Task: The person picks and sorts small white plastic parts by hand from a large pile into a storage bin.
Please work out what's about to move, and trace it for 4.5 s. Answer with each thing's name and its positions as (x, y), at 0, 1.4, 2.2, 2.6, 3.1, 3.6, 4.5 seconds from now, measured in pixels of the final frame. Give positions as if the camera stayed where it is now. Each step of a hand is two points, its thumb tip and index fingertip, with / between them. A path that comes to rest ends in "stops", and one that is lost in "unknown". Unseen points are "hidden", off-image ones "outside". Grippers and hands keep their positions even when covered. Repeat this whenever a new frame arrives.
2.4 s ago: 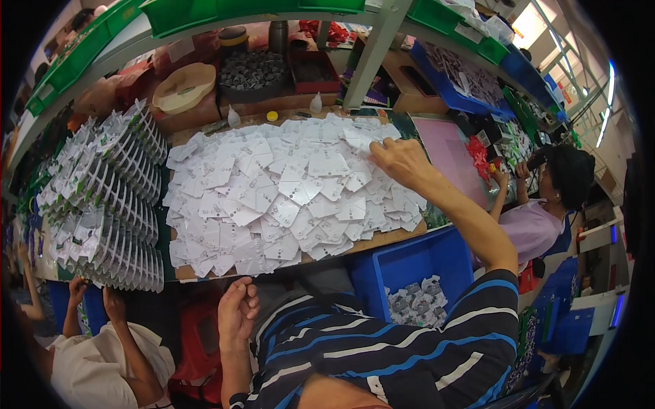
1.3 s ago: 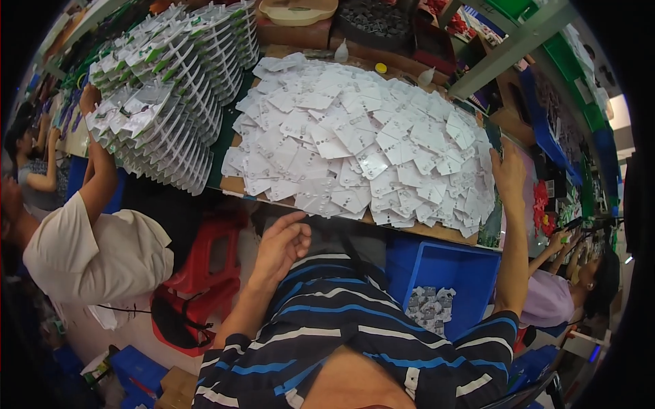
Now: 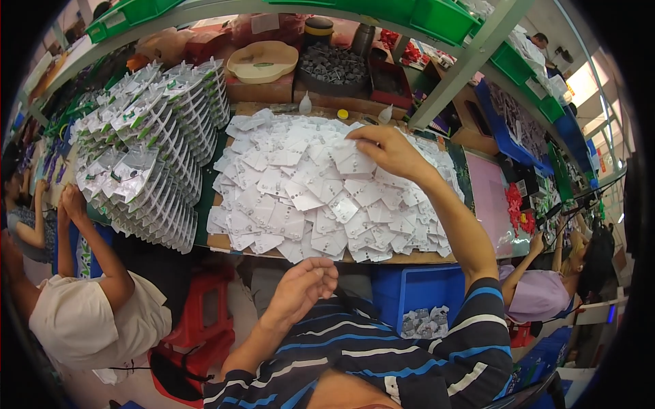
left hand: (319, 269)/(330, 262) (328, 285)/(338, 272) (319, 280)/(330, 265) (318, 287)/(328, 269) (329, 300)/(340, 281) (324, 303)/(336, 285) unknown
right hand: (361, 148)/(353, 138) (359, 110)/(360, 108) (349, 113)/(349, 112) (348, 114)/(351, 112) (346, 156)/(345, 149) (340, 161)/(338, 154) (261, 68)/(261, 64)

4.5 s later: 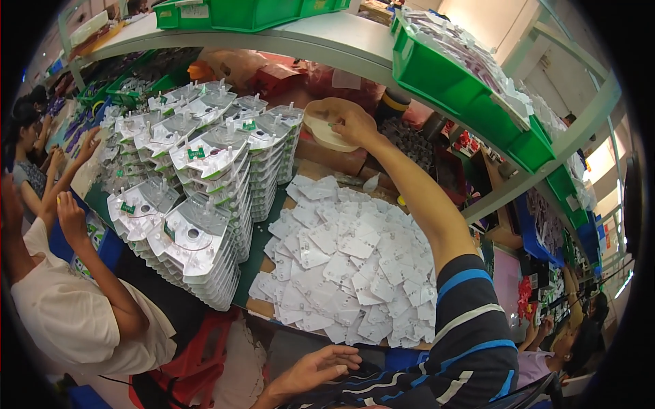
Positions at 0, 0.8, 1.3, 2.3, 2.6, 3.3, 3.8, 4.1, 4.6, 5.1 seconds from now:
small thin white plastic piece: hidden hidden hidden (439, 231) (443, 267) (453, 276) (451, 276) hidden hidden hidden
right hand: (337, 128)/(337, 122) (410, 185)/(411, 187) (408, 198)/(406, 195) (428, 230)/(428, 224) (443, 271)/(444, 265) (448, 280)/(448, 275) (447, 282)/(447, 276) (453, 266)/(454, 258) (340, 120)/(338, 110) (337, 130)/(329, 127)

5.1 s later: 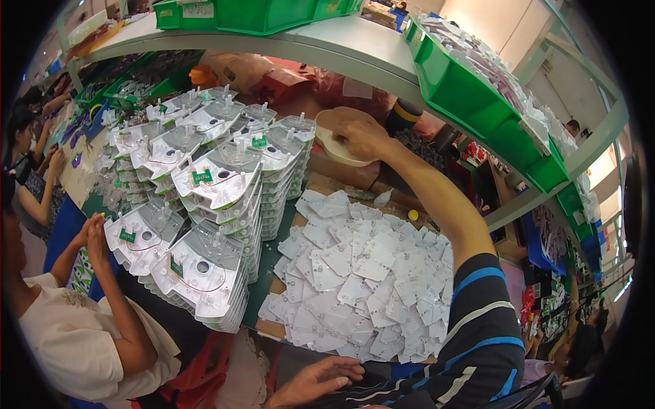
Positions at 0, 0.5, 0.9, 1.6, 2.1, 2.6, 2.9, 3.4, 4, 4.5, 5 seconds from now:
small thin white plastic piece: hidden hidden hidden hidden hidden (375, 154) (379, 311) (410, 322) (439, 332) (432, 332) (435, 336)
left hand: (345, 379)/(356, 362) (349, 380)/(358, 364) (344, 378)/(354, 362) (352, 382)/(361, 367) (351, 383)/(361, 367) (363, 370)/(371, 349) (401, 318)/(399, 293) (425, 346)/(427, 336) (430, 331)/(432, 331) (429, 336)/(425, 330) (431, 332)/(429, 343)
right hand: (345, 140)/(336, 137) (358, 126)/(356, 122) (342, 137)/(344, 134) (353, 147)/(345, 139) (355, 156)/(347, 147) (379, 159)/(372, 152) (386, 307)/(378, 297) (430, 344)/(426, 336) (447, 336)/(455, 322) (443, 331)/(433, 338) (446, 333)/(434, 338)

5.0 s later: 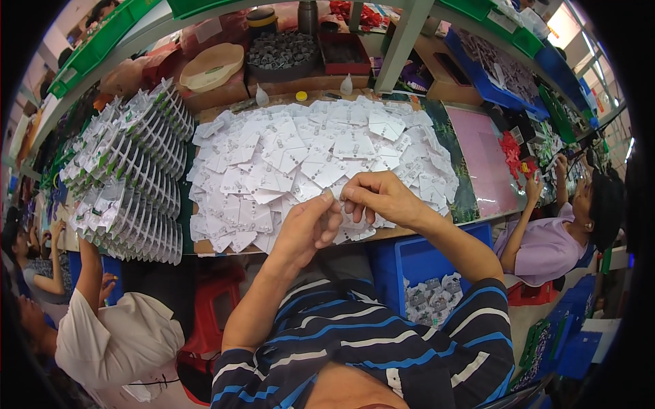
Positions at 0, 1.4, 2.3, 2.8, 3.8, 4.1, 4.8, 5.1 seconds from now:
small thin white plastic piece: (339, 198) (336, 209) (332, 205) (334, 208) (333, 215) (334, 224) (339, 216) (341, 218)
left hand: (326, 193)/(337, 209) (336, 213)/(340, 225) (329, 214)/(328, 218) (324, 210)/(335, 224) (326, 213)/(336, 226) (327, 217)/(337, 233) (337, 221)/(338, 224) (331, 218)/(339, 238)
right hand: (349, 190)/(344, 201) (346, 207)/(343, 204) (337, 199)/(333, 200) (343, 204)/(341, 208) (346, 218)/(346, 213) (348, 231)/(343, 221) (345, 213)/(348, 225) (348, 217)/(346, 210)

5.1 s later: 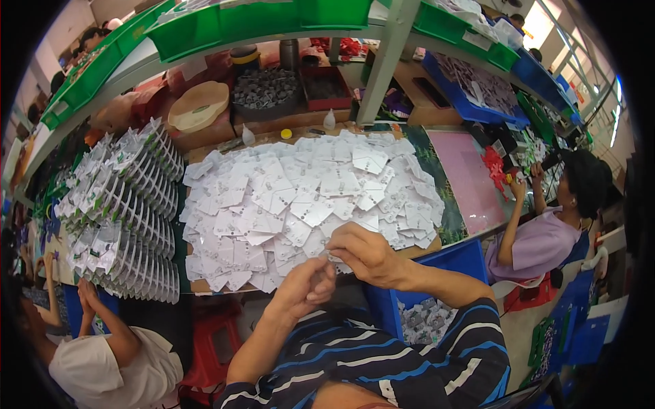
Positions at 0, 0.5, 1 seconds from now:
small thin white plastic piece: (330, 255) (302, 135) hidden
left hand: (320, 255)/(329, 273) (329, 306)/(343, 304) (306, 303)/(320, 302)
right hand: (336, 253)/(333, 247) (306, 132)/(309, 129) (293, 131)/(293, 130)

